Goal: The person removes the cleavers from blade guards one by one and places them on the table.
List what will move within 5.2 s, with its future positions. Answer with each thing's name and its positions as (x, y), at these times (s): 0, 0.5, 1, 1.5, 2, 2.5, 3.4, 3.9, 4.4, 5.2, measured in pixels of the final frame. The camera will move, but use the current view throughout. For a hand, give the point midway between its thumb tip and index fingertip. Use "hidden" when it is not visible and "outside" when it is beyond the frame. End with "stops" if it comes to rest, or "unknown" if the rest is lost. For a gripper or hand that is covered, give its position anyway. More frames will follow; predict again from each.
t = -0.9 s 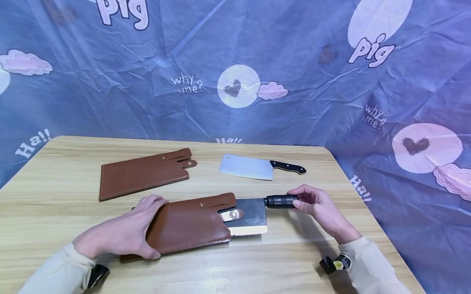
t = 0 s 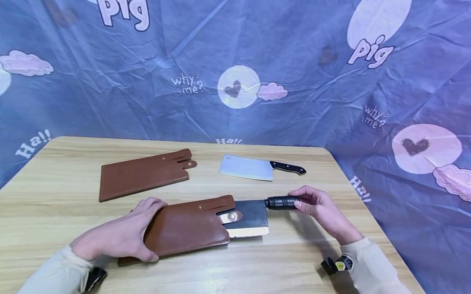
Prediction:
dark-bladed cleaver with black round handle: (256, 216) (258, 215) (260, 215) (261, 215) (264, 213) (267, 212) (271, 208) (276, 205) (280, 204) (288, 205)
brown leather blade guard: (181, 229) (182, 229) (181, 228) (180, 229) (179, 229) (176, 228) (171, 224) (157, 223) (146, 224) (139, 225)
left hand: (166, 233) (167, 233) (166, 233) (165, 234) (165, 233) (161, 233) (155, 229) (141, 228) (132, 230) (124, 229)
right hand: (298, 202) (300, 200) (302, 200) (304, 201) (306, 199) (309, 198) (314, 196) (322, 196) (328, 196) (336, 200)

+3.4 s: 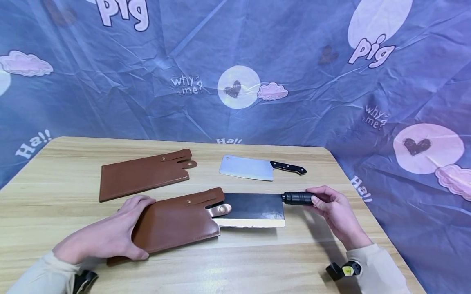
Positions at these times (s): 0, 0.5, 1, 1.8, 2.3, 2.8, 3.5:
dark-bladed cleaver with black round handle: (271, 208) (276, 205) (280, 204) (288, 205) (287, 208) (286, 210) (286, 213)
brown leather blade guard: (171, 225) (157, 223) (146, 224) (139, 225) stops
left hand: (155, 230) (141, 228) (132, 230) (123, 230) stops
right hand: (315, 197) (323, 197) (328, 197) (337, 200) (334, 204) stops

